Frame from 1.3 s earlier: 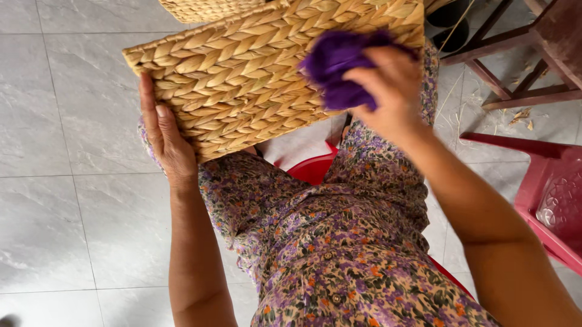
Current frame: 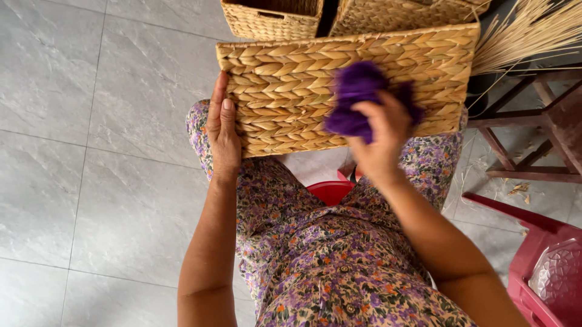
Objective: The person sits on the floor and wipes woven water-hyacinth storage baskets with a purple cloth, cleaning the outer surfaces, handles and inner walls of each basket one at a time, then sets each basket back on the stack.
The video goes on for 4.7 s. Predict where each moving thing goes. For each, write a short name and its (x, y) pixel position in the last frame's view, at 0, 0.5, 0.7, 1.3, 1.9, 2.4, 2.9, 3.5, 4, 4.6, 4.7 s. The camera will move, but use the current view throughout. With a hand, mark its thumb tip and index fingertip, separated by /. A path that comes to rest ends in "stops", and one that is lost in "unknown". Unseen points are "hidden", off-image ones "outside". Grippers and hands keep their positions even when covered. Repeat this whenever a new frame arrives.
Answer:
rectangular woven water-hyacinth basket: (346, 91) (335, 89) (338, 98) (336, 102) (329, 105) (330, 99) (322, 99) (339, 114) (368, 102) (371, 109) (371, 111)
purple cloth: (366, 100) (402, 75) (418, 88) (457, 100) (447, 113) (301, 141) (474, 119) (548, 125) (464, 124) (403, 108) (391, 117)
left hand: (228, 102)/(224, 75) (233, 77)/(223, 53) (297, 61)/(285, 28) (321, 85)/(307, 67) (369, 92)/(356, 86) (369, 60)/(354, 64) (394, 65)/(380, 66) (504, 29)/(468, 27) (273, 30)/(272, 65) (277, 39)/(283, 65) (280, 43)/(286, 67)
right hand: (346, 127)/(355, 108) (390, 73)/(402, 56) (420, 90)/(439, 79) (470, 119)/(484, 93) (456, 132)/(467, 109) (286, 172)/(281, 148) (464, 126)/(485, 107) (553, 141)/outside (474, 118)/(482, 91) (431, 119)/(451, 81) (380, 154)/(395, 109)

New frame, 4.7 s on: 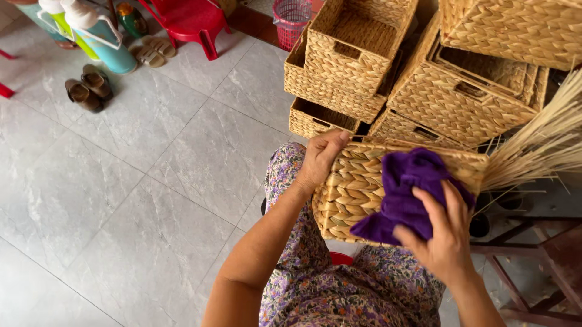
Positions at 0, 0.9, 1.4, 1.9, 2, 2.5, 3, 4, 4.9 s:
purple cloth: (411, 195) (402, 188) (343, 204) (442, 232) (449, 227) (307, 210) (447, 204) (444, 195) (449, 221)
left hand: (344, 133)/(341, 150) (343, 134)/(346, 147) (335, 133)/(341, 149) (336, 141)/(329, 160) (337, 139)/(329, 158) (326, 135)/(332, 151) (331, 138)/(327, 157) (331, 139)/(329, 157) (344, 137)/(340, 155)
right hand: (400, 224)/(415, 189) (393, 212)/(403, 190) (330, 234)/(340, 216) (408, 245)/(432, 231) (421, 241)/(447, 228) (305, 250)/(305, 224) (434, 224)/(453, 209) (420, 211)/(444, 202) (438, 239)/(456, 223)

